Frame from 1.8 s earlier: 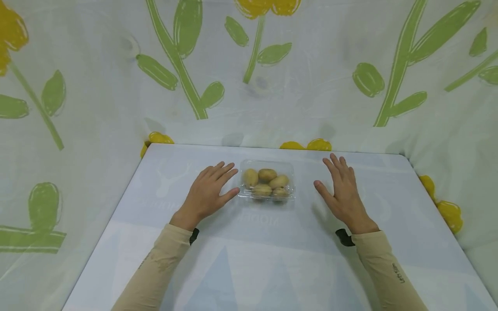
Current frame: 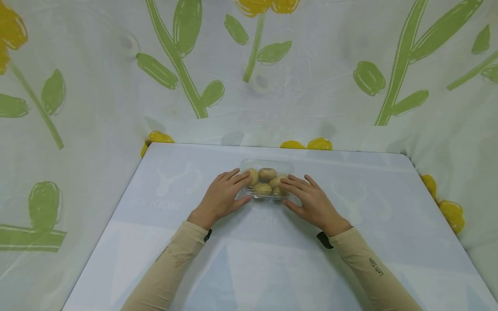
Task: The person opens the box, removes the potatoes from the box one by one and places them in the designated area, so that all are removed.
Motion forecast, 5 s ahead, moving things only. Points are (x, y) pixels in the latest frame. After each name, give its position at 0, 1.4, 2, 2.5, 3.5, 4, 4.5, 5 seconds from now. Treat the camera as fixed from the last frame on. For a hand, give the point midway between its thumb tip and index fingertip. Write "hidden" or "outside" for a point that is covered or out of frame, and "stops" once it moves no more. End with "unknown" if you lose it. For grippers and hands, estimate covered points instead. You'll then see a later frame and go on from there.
left hand: (249, 188) (251, 189) (251, 189) (250, 189) (250, 187) (249, 182) (246, 174) (244, 159)
right hand: (281, 195) (280, 195) (280, 195) (280, 194) (280, 193) (282, 189) (289, 180) (296, 169)

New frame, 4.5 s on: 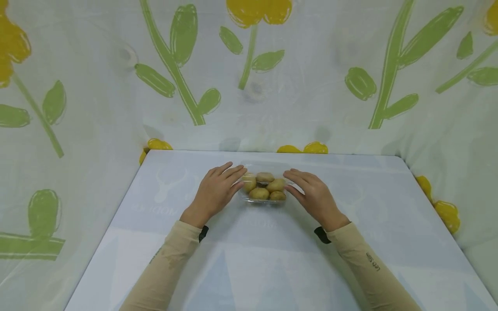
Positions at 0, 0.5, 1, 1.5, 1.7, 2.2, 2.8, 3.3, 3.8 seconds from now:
clear plastic box with hinged lid: (265, 179) (263, 176) (265, 172) (264, 170) stops
left hand: (243, 178) (240, 164) (240, 149) (238, 147) (239, 152) (240, 154) (240, 159) (238, 159) (237, 156)
right hand: (285, 184) (291, 172) (293, 156) (295, 148) (295, 148) (291, 156) (287, 161) stops

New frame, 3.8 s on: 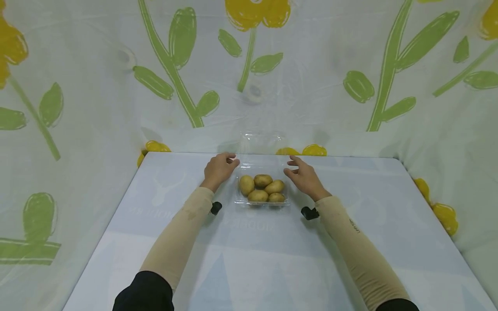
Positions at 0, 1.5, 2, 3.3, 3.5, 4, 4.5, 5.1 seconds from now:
left hand: (235, 158) (242, 190) stops
right hand: (286, 163) (277, 177) (272, 184) (272, 188) stops

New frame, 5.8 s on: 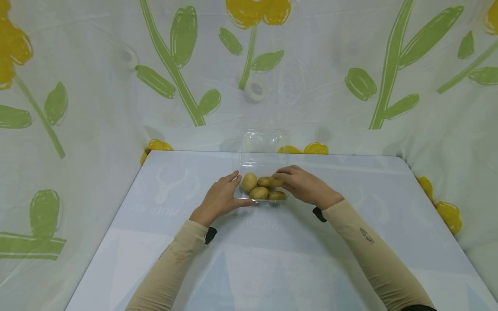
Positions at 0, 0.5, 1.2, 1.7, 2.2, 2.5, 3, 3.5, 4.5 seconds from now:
plump yellow potato: (278, 181) (293, 169) (308, 174) (309, 182) (311, 180) (311, 179) (312, 180) (313, 179) hidden
right hand: (277, 183) (291, 172) (305, 176) (307, 182) (312, 179) (313, 180) (313, 180) (312, 177) (287, 178)

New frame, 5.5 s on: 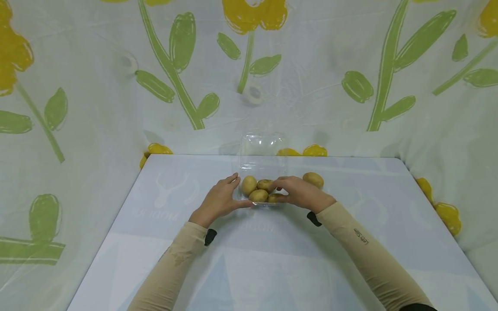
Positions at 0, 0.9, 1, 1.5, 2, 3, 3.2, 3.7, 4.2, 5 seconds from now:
small brownish potato: (275, 198) (274, 197) (273, 197) (273, 196) (274, 193) (284, 184) (291, 183) (311, 175) (325, 173) (333, 177)
right hand: (271, 198) (269, 200) (268, 200) (269, 199) (269, 198) (279, 189) (285, 187) (305, 180) (321, 176) (328, 178)

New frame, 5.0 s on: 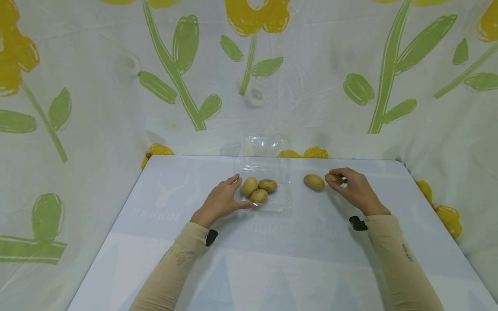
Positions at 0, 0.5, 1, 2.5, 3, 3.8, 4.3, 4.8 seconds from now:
right hand: (329, 180) (329, 181) (327, 182) (307, 172) (281, 178) (261, 192) (256, 198) (255, 201)

